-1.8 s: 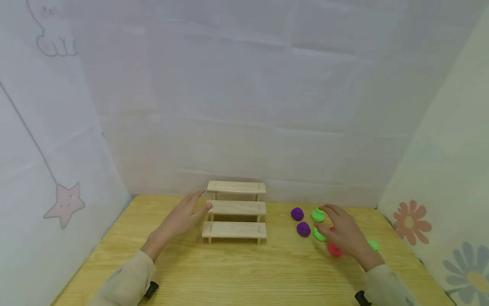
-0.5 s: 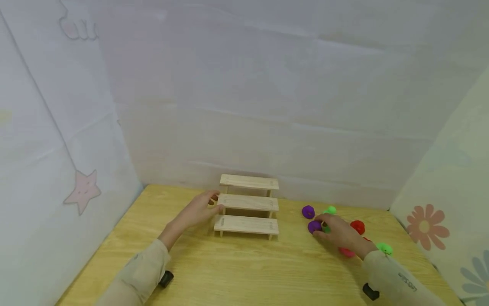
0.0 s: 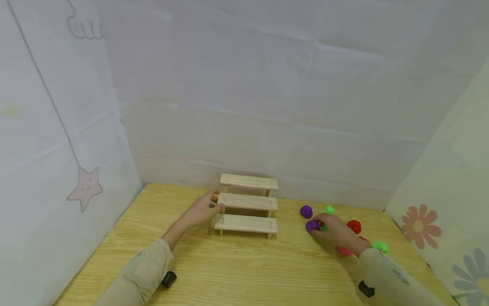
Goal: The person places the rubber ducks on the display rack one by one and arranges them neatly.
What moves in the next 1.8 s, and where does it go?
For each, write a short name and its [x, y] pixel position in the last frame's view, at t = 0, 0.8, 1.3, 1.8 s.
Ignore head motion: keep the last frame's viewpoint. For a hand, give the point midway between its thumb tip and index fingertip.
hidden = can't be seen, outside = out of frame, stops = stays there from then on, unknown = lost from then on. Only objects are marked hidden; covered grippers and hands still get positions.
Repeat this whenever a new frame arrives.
purple rubber duck: [312, 226] [309, 214] [298, 201] [275, 189]
right hand: [306, 228] [302, 216] [291, 203] [269, 190]

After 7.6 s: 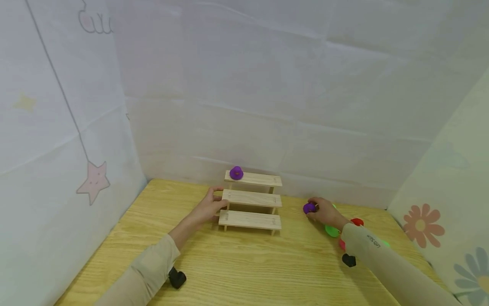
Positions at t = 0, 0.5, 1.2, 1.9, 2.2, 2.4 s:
purple rubber duck: [309, 208] [309, 208] [308, 203] [303, 192] [300, 187] [296, 185]
right hand: [302, 209] [302, 209] [300, 204] [295, 193] [292, 188] [288, 186]

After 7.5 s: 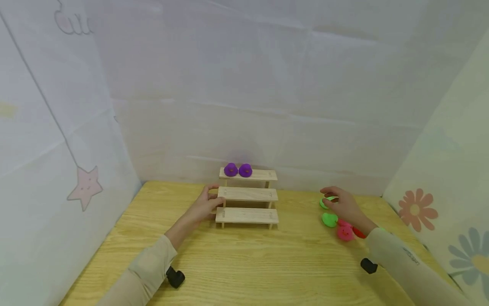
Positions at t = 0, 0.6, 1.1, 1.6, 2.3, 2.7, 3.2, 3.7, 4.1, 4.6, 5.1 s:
red rubber duck: [353, 212] [353, 212] [353, 212] [353, 212] [353, 212] [352, 212] [352, 212] [353, 213] [356, 212] [349, 203] [330, 194]
right hand: [315, 196] [339, 206] [354, 212] [357, 214] [349, 211] [349, 212] [349, 211] [351, 211] [353, 209] [346, 201] [328, 191]

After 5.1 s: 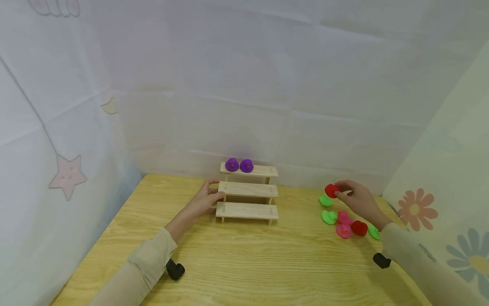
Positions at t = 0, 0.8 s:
red rubber duck: [332, 191] [291, 164]
right hand: [329, 189] [288, 163]

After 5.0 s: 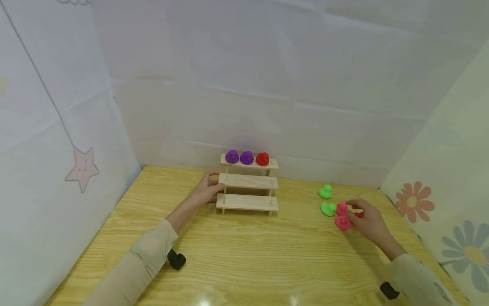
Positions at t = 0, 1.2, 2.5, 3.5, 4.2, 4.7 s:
red rubber duck: [358, 216] [359, 220] [348, 207] [290, 190] [269, 181] [247, 177]
right hand: [340, 207] [355, 218] [343, 207] [285, 188] [263, 180] [240, 176]

